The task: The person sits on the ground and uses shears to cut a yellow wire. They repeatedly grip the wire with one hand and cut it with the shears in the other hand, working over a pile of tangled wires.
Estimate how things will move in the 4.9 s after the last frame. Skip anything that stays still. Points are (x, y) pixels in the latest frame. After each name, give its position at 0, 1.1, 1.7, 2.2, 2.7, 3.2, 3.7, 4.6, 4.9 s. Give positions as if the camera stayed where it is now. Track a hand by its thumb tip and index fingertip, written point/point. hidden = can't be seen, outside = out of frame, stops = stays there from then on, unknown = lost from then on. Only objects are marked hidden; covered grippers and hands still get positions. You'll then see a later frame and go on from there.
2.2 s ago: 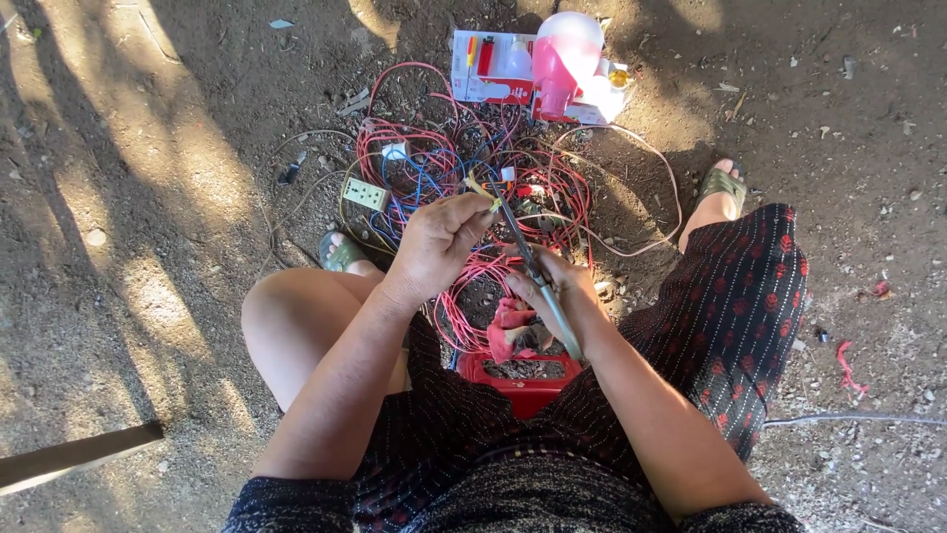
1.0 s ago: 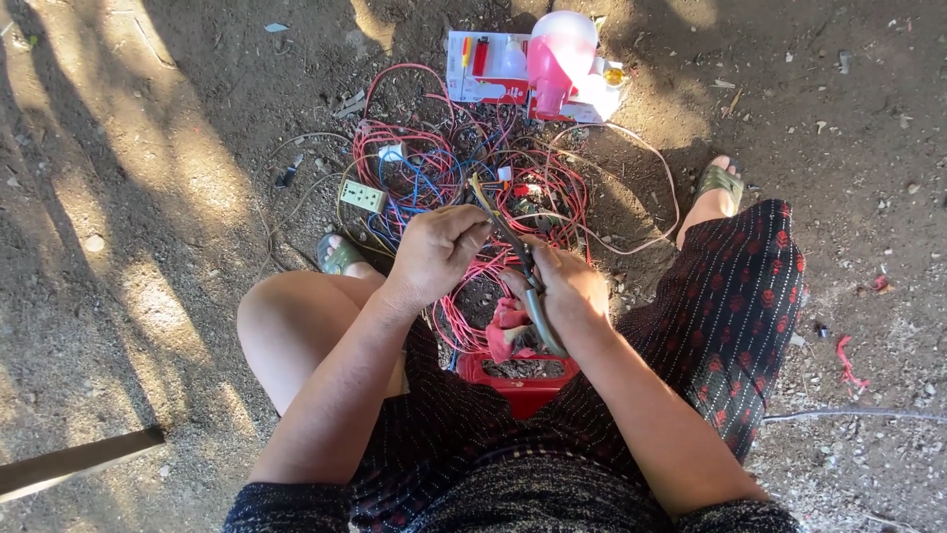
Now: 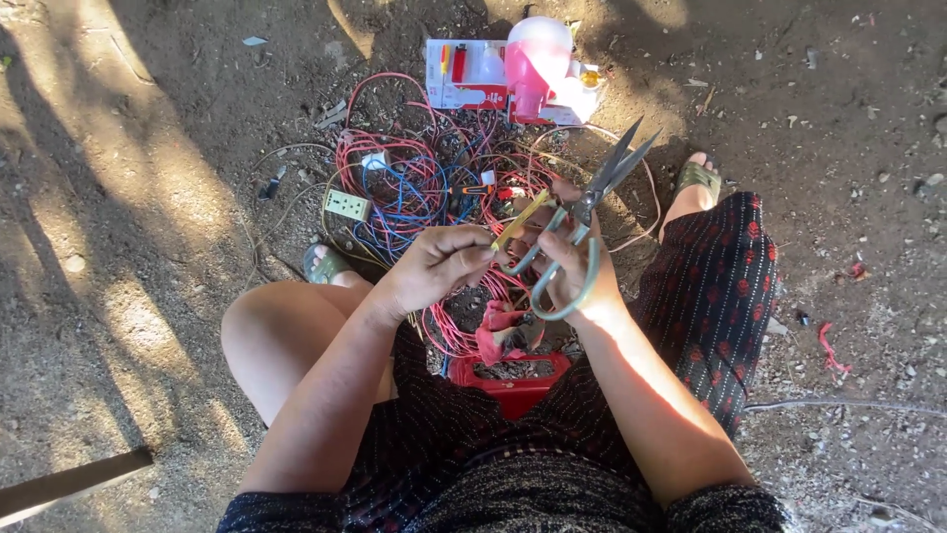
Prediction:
metal shears with grey-green handles: (586, 210) (588, 207) (632, 179) (610, 206) (606, 211) (580, 202) (576, 227) (580, 237) (567, 231)
short yellow wire with frayed copper end: (518, 222) hidden hidden (419, 196) (425, 200) (454, 226) (474, 263) (450, 206) (476, 214)
left hand: (489, 248)/(495, 271) (524, 268)/(524, 255) (417, 217)/(416, 222) (427, 232)/(418, 223) (427, 218)/(427, 217) (432, 232)/(440, 231) (436, 264)/(445, 265) (476, 212)/(484, 221) (485, 208)/(501, 221)
right hand: (543, 236)/(550, 190) (550, 206)/(557, 181) (584, 186)/(587, 156) (561, 234)/(558, 187) (556, 239)/(554, 192) (535, 207)/(563, 172) (546, 236)/(558, 204) (540, 251)/(569, 208) (518, 245)/(544, 211)

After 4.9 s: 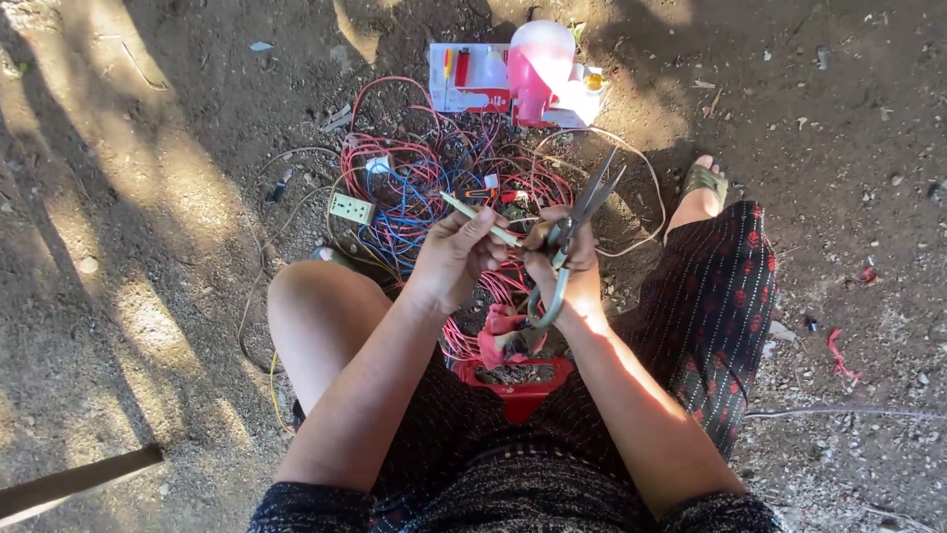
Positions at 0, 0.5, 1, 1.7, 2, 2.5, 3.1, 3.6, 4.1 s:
metal shears with grey-green handles: (565, 234) (564, 235) (527, 248) (524, 243) (519, 244) (514, 241) (507, 245) stops
short yellow wire with frayed copper end: (476, 216) (489, 190) (447, 160) (448, 168) (448, 163) (444, 163) (449, 161) (452, 164) (442, 172)
left hand: (485, 210)/(501, 223) (523, 245)/(528, 223) (459, 219)/(474, 220) (455, 222)/(466, 227) (464, 226)/(464, 230) (456, 223)/(463, 227) (454, 220)/(464, 228) (451, 221)/(457, 232) (447, 217)/(448, 239)
right hand: (517, 247)/(542, 214) (512, 247)/(544, 219) (491, 294)/(529, 198) (505, 265)/(528, 208) (504, 267)/(522, 212) (504, 263)/(517, 210) (504, 270)/(509, 218) (496, 276)/(500, 225) (496, 283)/(506, 212)

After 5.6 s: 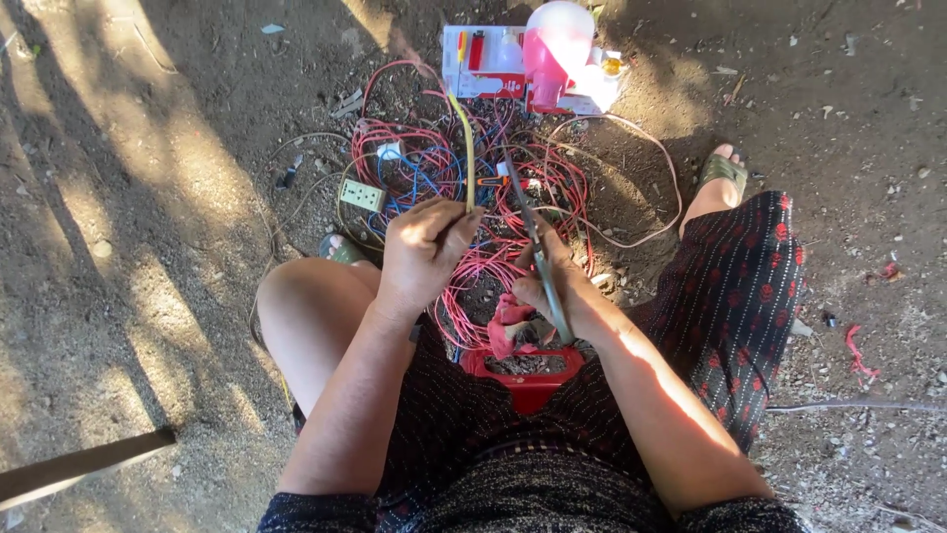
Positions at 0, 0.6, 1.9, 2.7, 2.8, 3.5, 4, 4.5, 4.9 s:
metal shears with grey-green handles: (536, 246) (554, 243) (502, 265) (508, 271) (506, 273) (530, 245) (513, 241) (509, 249) (501, 257)
short yellow wire with frayed copper end: (469, 151) (513, 220) (430, 196) (380, 177) (373, 164) (406, 138) (463, 153) (457, 160) (449, 175)
left hand: (476, 216)/(475, 226) (481, 255)/(467, 278) (447, 203)/(474, 193) (412, 203)/(406, 162) (405, 196)/(398, 165) (415, 191)/(435, 187) (449, 212)/(467, 221) (449, 212)/(466, 223) (457, 226)/(470, 235)
right hand: (510, 281)/(527, 213) (545, 247)/(525, 243) (496, 279)/(482, 266) (487, 288)/(494, 260) (485, 297)/(490, 268) (522, 249)/(526, 244) (510, 267)/(511, 210) (499, 276)/(503, 221) (493, 277)/(501, 223)

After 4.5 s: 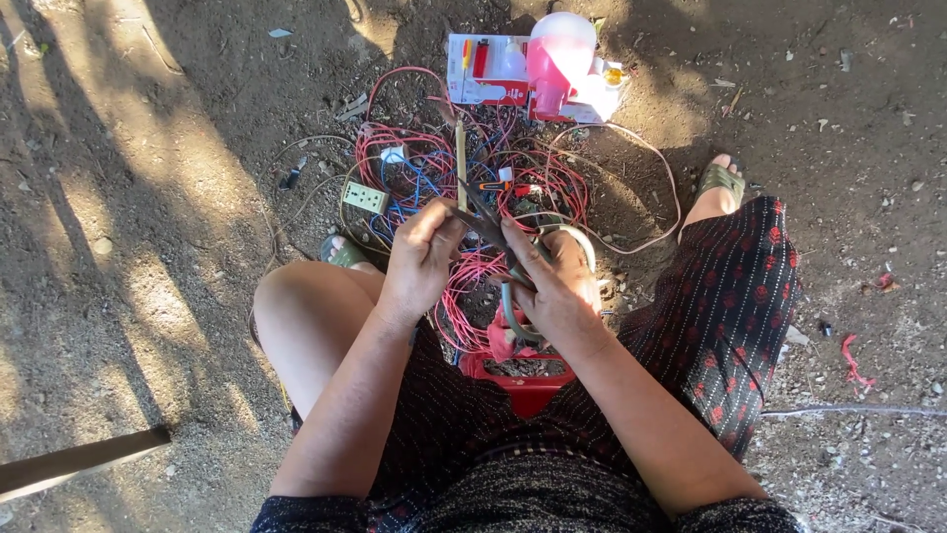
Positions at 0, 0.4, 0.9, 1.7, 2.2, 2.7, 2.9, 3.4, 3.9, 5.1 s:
metal shears with grey-green handles: (511, 252) (502, 259) (506, 266) (522, 253) (519, 255) (519, 257) (521, 258) (526, 257) (527, 256) (570, 260)
short yellow wire with frayed copper end: (460, 163) (453, 177) (445, 187) (474, 178) (470, 178) (468, 181) (468, 184) (478, 193) (479, 189) (536, 226)
left hand: (451, 214)/(468, 225) (460, 228)/(472, 237) (457, 227)/(464, 239) (485, 230)/(487, 237) (478, 232)/(486, 241) (482, 237)/(489, 240) (483, 238)/(489, 241) (499, 245)/(501, 248) (483, 235)/(493, 235) (503, 251)/(499, 227)
right hand: (500, 278)/(505, 224) (494, 280)/(503, 226) (495, 282)/(497, 230) (481, 313)/(518, 207) (481, 308)/(520, 211) (502, 273)/(514, 229) (500, 272)/(513, 231) (486, 278)/(520, 232) (521, 241)/(517, 269) (539, 261)/(573, 195)

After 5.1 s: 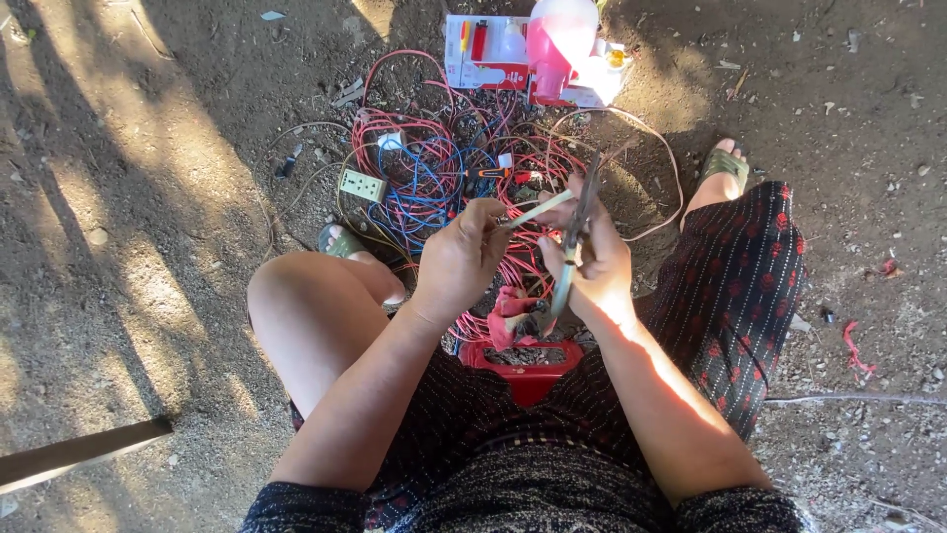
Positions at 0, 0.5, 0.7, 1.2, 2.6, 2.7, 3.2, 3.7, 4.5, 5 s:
metal shears with grey-green handles: (571, 244) (545, 233) (533, 225) (520, 228) (517, 239) (518, 236) (507, 246) (514, 252) (519, 245) (524, 251)
short yellow wire with frayed copper end: (536, 210) (501, 167) (487, 160) (468, 154) (455, 159) (458, 160) (460, 161) (451, 165) (470, 170) (465, 174)
left hand: (502, 237)/(498, 212) (486, 217)/(499, 210) (470, 210)/(489, 204) (450, 208)/(473, 211) (448, 203)/(458, 210) (452, 205)/(463, 214) (462, 210)/(468, 217) (465, 212)/(471, 212) (478, 222)/(484, 218) (482, 222)/(483, 213)
right hand: (539, 246)/(575, 177) (521, 255)/(554, 190) (504, 268)/(541, 200) (502, 270)/(515, 199) (495, 284)/(518, 210) (481, 296)/(511, 195) (476, 288)/(510, 200) (492, 272)/(499, 211) (483, 280)/(513, 216) (503, 242)/(519, 242)

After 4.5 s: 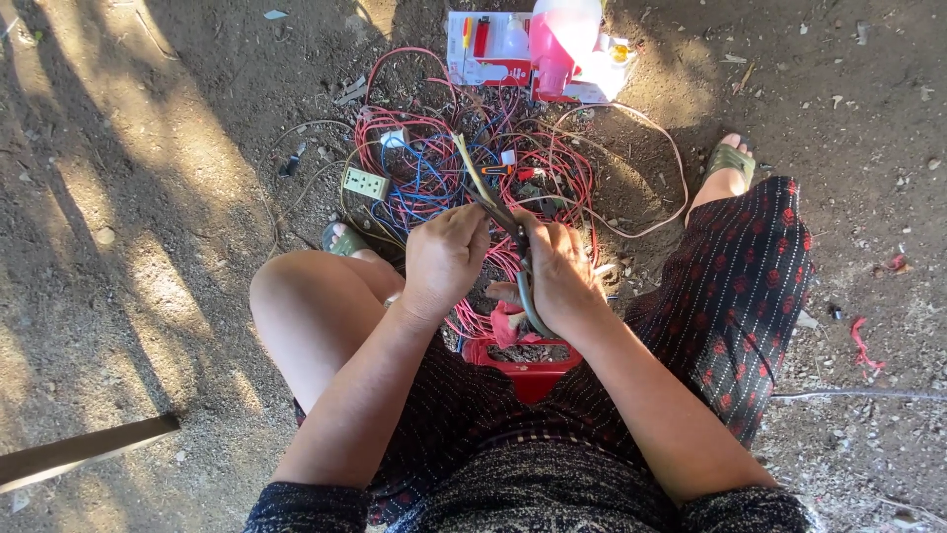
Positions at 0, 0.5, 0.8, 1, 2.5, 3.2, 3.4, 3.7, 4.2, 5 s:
short yellow wire with frayed copper end: (471, 167) (466, 171) (472, 164) (468, 163) (449, 167) (441, 195) (443, 194) (443, 195) (440, 197) (443, 181)
left hand: (479, 220)/(486, 216) (483, 220)/(485, 211) (474, 209)/(482, 202) (474, 205)/(480, 197) (452, 184)/(467, 203) (423, 175)/(432, 177) (424, 180)/(432, 181) (429, 183)/(435, 186) (418, 182)/(431, 186) (433, 186)/(444, 184)
right hand: (485, 279)/(515, 214) (504, 240)/(521, 240) (508, 244)/(526, 239) (496, 276)/(521, 201) (508, 255)/(512, 215) (487, 278)/(513, 212) (493, 270)/(517, 211) (498, 262)/(521, 221) (491, 272)/(509, 225) (489, 281)/(502, 242)

